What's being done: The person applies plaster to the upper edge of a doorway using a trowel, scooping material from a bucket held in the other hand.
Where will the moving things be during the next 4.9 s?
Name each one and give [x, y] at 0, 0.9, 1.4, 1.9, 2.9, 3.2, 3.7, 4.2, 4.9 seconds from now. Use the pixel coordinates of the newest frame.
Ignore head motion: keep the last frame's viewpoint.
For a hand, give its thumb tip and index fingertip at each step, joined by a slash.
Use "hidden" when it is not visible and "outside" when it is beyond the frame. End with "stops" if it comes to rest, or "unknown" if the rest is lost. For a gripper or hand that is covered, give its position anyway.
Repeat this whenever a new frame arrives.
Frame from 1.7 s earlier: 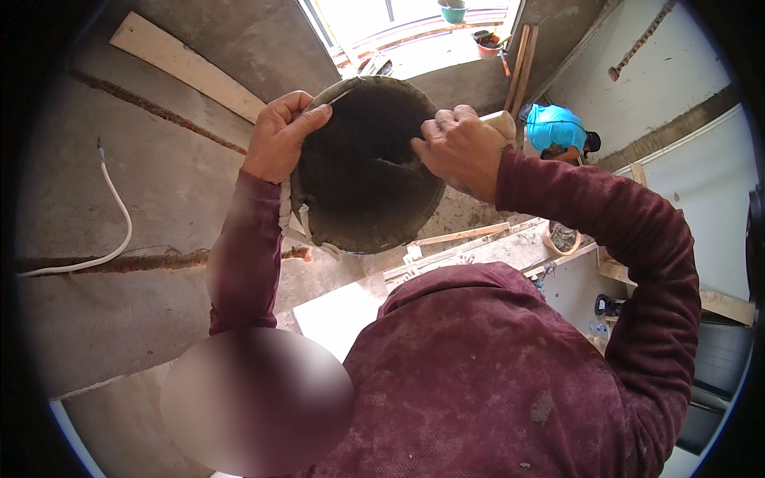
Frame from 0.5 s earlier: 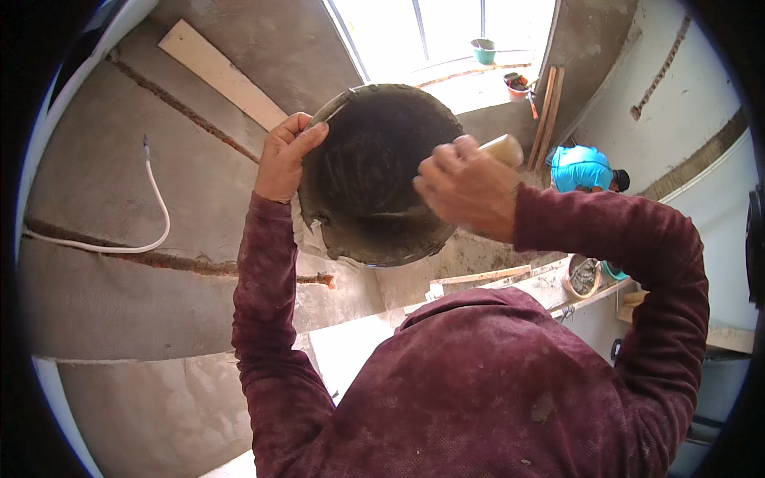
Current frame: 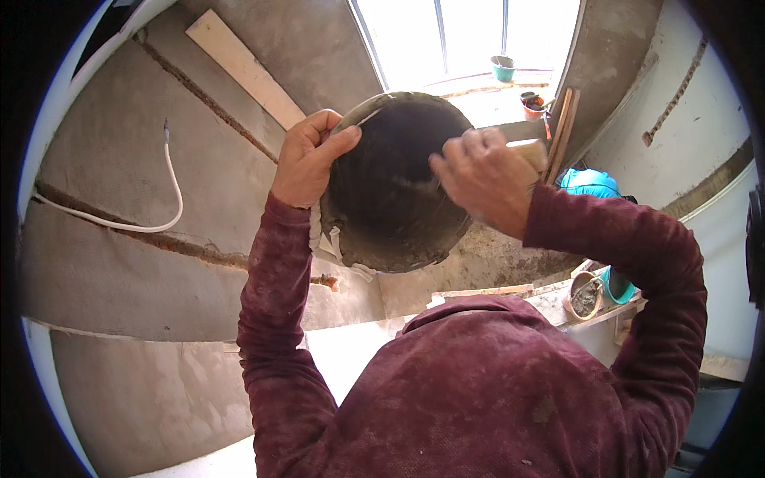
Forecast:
black plaster bucket: [397, 182] [429, 150] [482, 188] [481, 168] [518, 100] [478, 151] [532, 196] [592, 180] [700, 194]
wooden-handled metal trowel: [422, 184] [559, 120] hidden hidden hidden hidden hidden hidden hidden
left hand: [356, 128]/[348, 141] [357, 138]/[358, 148] [419, 154]/[418, 157] [415, 134]/[417, 137] [419, 37]/[424, 49] [426, 96]/[423, 104] [488, 139]/[482, 146] [539, 90]/[537, 100] [642, 5]/[644, 26]
right hand: [466, 180]/[464, 167] [567, 178]/[555, 154] unknown

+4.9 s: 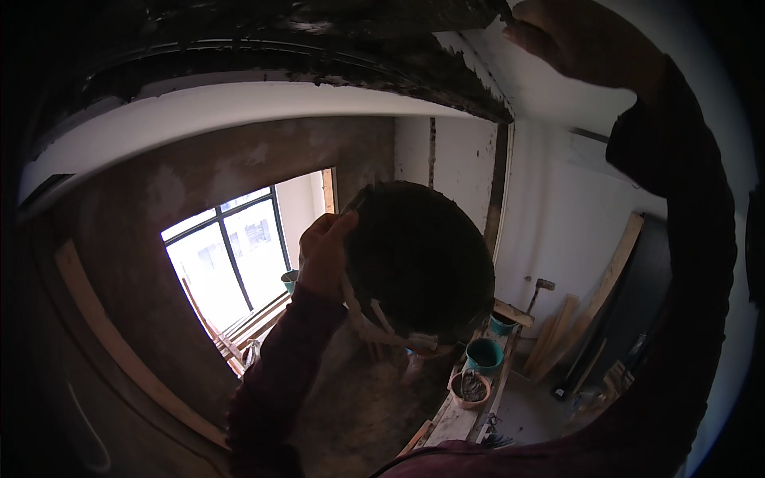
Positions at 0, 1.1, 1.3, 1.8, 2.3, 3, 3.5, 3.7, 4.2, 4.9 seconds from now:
black plaster bucket: [416, 265] [355, 336] [349, 373] [319, 407] [305, 409] [288, 399] [293, 411] [295, 410] [285, 410] [299, 403]
wooden-handled metal trowel: [466, 14] [478, 253] [412, 349] [356, 396] [338, 422] [312, 429] [296, 388] [304, 402] [292, 428] [379, 222]
left hand: [351, 214]/[356, 222] [310, 308]/[308, 317] [318, 352]/[311, 358] [286, 384]/[282, 399] [273, 392]/[269, 406] [259, 438]/[275, 439] [241, 396]/[245, 405] [257, 392]/[256, 401] [246, 419]/[251, 429] [267, 415]/[268, 416]
right hand: [518, 39]/[536, 37] [512, 299]/[515, 290] [437, 377]/[431, 360] [402, 396]/[388, 389] [364, 404]/[351, 399] [371, 432]/[349, 423] [326, 369]/[309, 362] [330, 391]/[325, 383] [341, 425]/[323, 417] [443, 272]/[436, 249]

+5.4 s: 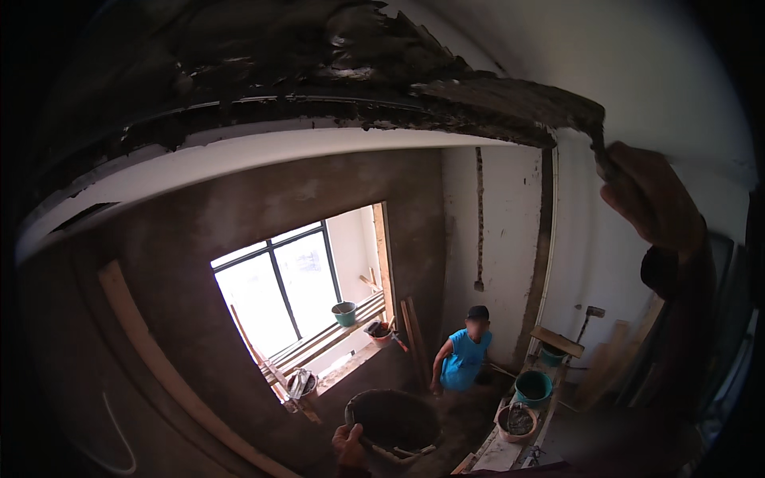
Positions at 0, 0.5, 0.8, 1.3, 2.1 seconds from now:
black plaster bucket: [393, 424] [400, 432] [415, 426] [408, 383] [396, 418]
wooden-handled metal trowel: [550, 108] [503, 51] [489, 25] [564, 56] [549, 64]
left hand: [358, 425]/[358, 427] [372, 431]/[372, 433] [377, 426]/[376, 427] [362, 389]/[363, 387] [362, 418]/[361, 419]
right hand: [606, 186]/[614, 162] [577, 110]/[581, 94] [560, 64]/[582, 65] [623, 126]/[635, 125] [616, 139]/[623, 136]

